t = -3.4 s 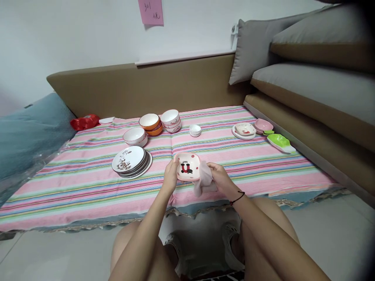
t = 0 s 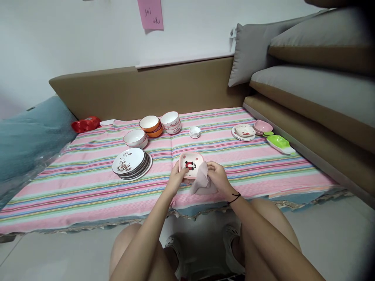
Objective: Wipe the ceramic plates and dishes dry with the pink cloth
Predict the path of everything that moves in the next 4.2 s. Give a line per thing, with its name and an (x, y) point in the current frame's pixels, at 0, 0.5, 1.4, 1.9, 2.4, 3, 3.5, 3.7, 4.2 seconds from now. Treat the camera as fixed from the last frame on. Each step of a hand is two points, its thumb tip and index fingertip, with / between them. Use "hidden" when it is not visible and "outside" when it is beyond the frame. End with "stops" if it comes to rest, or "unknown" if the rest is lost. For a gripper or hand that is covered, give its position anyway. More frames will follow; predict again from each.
square pink cartoon dish: (190, 165) (193, 176) (191, 189) (187, 171) (189, 169) (189, 168) (190, 170) (190, 169) (195, 186)
left hand: (190, 169)/(189, 163) (185, 179)/(189, 175) (186, 183)/(191, 183) (180, 165)/(183, 167) (184, 163)/(185, 161) (182, 163)/(185, 159) (183, 165)/(186, 161) (184, 164)/(187, 160) (193, 174)/(198, 173)
right hand: (206, 171)/(204, 169) (204, 170)/(204, 169) (199, 174)/(196, 174) (201, 173)/(200, 170) (203, 172)/(202, 167) (203, 171)/(201, 167) (201, 171)/(202, 170) (201, 169)/(203, 169) (204, 172)/(199, 172)

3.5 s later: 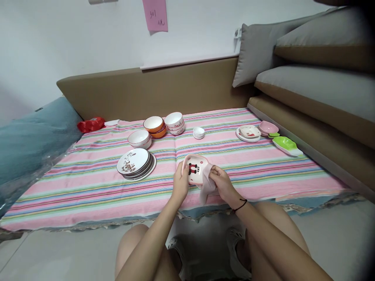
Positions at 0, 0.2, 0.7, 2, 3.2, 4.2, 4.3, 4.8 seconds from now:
square pink cartoon dish: (195, 170) (195, 170) (201, 187) (201, 187) (201, 183) (200, 185) (196, 177) (201, 187)
left hand: (188, 165)/(191, 161) (189, 165)/(191, 161) (198, 175)/(203, 174) (200, 174)/(202, 181) (198, 172)/(202, 173) (198, 172)/(201, 176) (192, 167)/(195, 169) (199, 173)/(202, 179)

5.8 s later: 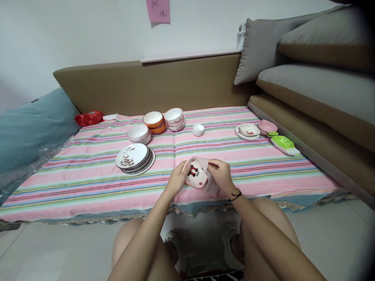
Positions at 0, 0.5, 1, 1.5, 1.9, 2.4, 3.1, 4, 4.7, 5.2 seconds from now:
square pink cartoon dish: (196, 173) (193, 163) (195, 168) (194, 167) (194, 164) (188, 163) (187, 166) (185, 163) (186, 165) (188, 167)
pink cloth: (209, 173) (206, 178) (208, 174) (205, 168) (204, 161) (198, 160) (198, 166) (195, 166) (192, 173) (194, 174)
left hand: (192, 164)/(195, 164) (187, 160)/(187, 153) (195, 163)/(193, 159) (190, 157)/(192, 158) (190, 154)/(193, 151) (192, 158)/(192, 150) (187, 167)/(189, 158) (180, 161)/(183, 161) (179, 160)/(184, 155) (182, 162)/(187, 159)
right hand: (208, 166)/(203, 165) (203, 168)/(203, 172) (208, 164)/(206, 168) (203, 159)/(201, 162) (205, 162)/(202, 169) (182, 185)/(183, 169) (184, 193)/(182, 175) (186, 194)/(184, 173) (187, 195)/(186, 173) (189, 195)/(185, 180)

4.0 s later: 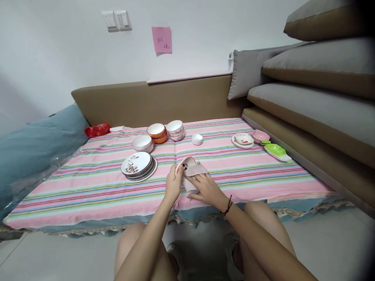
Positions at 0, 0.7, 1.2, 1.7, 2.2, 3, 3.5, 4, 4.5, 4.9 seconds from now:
pink cloth: (195, 171) (192, 177) (195, 179) (194, 178) (194, 177) (192, 183) stops
right hand: (187, 197)/(185, 177) (188, 197)/(186, 177) (190, 199)/(186, 184) (196, 191)/(189, 177) (195, 192)/(188, 180) (193, 195)/(186, 183) (195, 193)/(186, 183) (197, 187)/(190, 181) (198, 188)/(188, 180) (195, 191)/(188, 188)

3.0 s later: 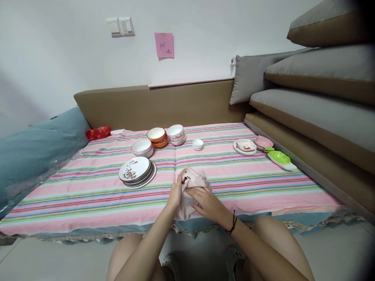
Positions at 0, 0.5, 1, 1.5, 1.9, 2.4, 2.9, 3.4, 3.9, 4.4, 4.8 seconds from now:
left hand: (181, 174)/(186, 172) (182, 174)/(186, 172) (183, 174)/(189, 176) (181, 172)/(188, 172) (184, 173)/(189, 175) (187, 175)/(190, 179) (186, 175)/(190, 181) (195, 184)/(192, 173) (178, 170)/(193, 176) unknown
right hand: (193, 205)/(185, 192) (194, 204)/(185, 192) (197, 197)/(190, 190) (197, 198)/(188, 189) (195, 202)/(187, 198) (197, 198)/(188, 192) (196, 194)/(190, 192) (201, 188)/(196, 183) (195, 196)/(187, 188) (189, 206)/(183, 190) (192, 200)/(186, 196)

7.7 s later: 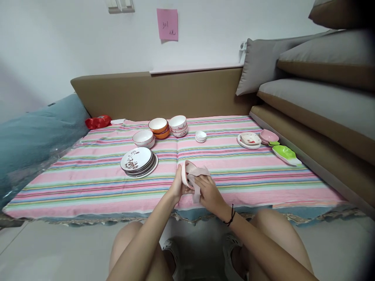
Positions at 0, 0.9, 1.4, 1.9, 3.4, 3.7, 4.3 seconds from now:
square pink cartoon dish: hidden (195, 170) (195, 173) (192, 177) (189, 172) stops
pink cloth: (198, 179) (205, 185) (205, 176) (201, 177) (196, 182) (196, 181) (197, 177)
right hand: (199, 191)/(189, 179) (205, 183)/(197, 179) (199, 183)/(194, 181) (188, 197)/(190, 182) (189, 200)/(187, 179) (188, 204)/(185, 186) (189, 195)/(189, 176)

